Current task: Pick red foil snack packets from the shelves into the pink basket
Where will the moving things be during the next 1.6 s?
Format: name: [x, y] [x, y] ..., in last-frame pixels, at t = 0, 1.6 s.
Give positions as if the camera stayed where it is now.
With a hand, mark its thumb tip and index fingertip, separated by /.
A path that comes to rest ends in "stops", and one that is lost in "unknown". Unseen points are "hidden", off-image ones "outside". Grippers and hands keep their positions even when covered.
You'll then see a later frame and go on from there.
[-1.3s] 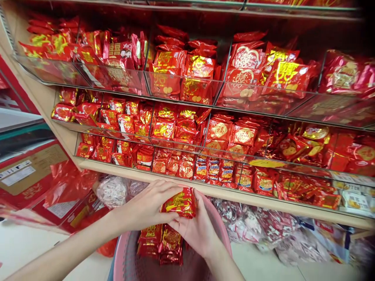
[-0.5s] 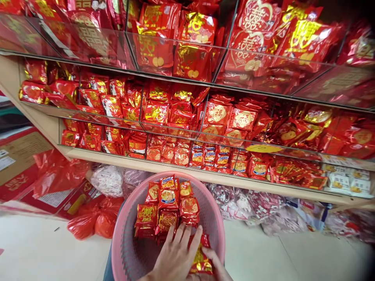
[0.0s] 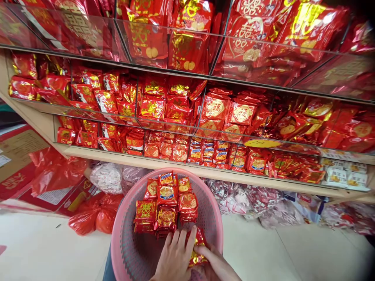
stack of red and gold foil packets: [198, 248] [190, 239]
left hand: [190, 268]/[195, 228] [185, 241]/[183, 249]
right hand: [195, 245]/[192, 237] [188, 239]/[191, 236]

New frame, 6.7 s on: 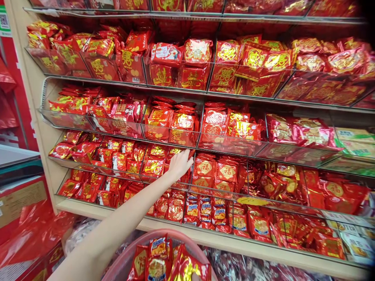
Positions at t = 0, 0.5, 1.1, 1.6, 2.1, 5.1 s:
stack of red and gold foil packets: hidden hidden [187, 244] [181, 252] [176, 278] outside
red and gold foil packet: hidden hidden [171, 173] [179, 236] [175, 273] hidden
left hand: [192, 157]/[191, 154] [190, 158]/[191, 150] [171, 181]/[171, 172] [176, 259]/[184, 238] outside/[182, 240] [166, 191]/[164, 186]

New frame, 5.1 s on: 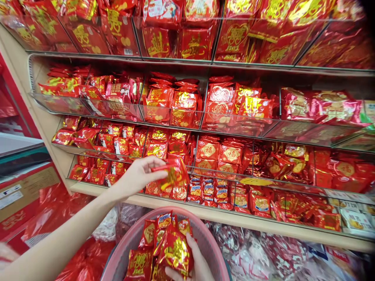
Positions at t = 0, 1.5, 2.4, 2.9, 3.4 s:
stack of red and gold foil packets: [175, 254] [180, 251] hidden hidden [181, 245]
red and gold foil packet: [172, 174] [180, 246] hidden hidden hidden
left hand: [168, 173]/[165, 169] [173, 275]/[187, 220] [175, 149]/[177, 141] [174, 148]/[176, 141] [168, 163]/[167, 155]

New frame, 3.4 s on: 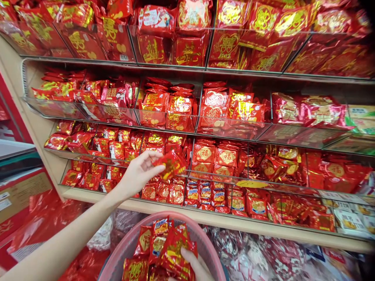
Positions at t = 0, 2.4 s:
stack of red and gold foil packets: [178, 252] outside
red and gold foil packet: [171, 165] outside
left hand: [164, 167]/[162, 159] outside
right hand: [182, 248]/[178, 247] outside

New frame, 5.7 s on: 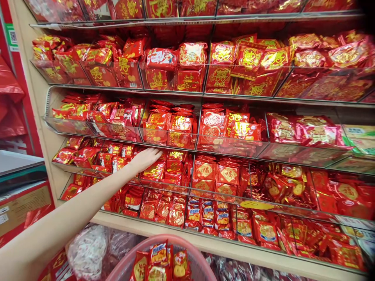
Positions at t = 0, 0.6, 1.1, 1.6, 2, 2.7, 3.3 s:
red and gold foil packet: hidden hidden hidden [165, 215] outside outside outside
left hand: [155, 156]/[162, 153] [154, 156]/[165, 148] [155, 162]/[165, 150] [156, 227]/[170, 203] outside outside outside
right hand: [179, 258]/[186, 237] [177, 264]/[187, 239] [176, 278]/[185, 250] outside outside outside outside

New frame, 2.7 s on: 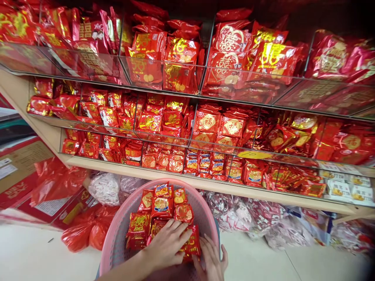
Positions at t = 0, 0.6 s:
left hand: [185, 254]/[193, 232] [181, 270]/[188, 269]

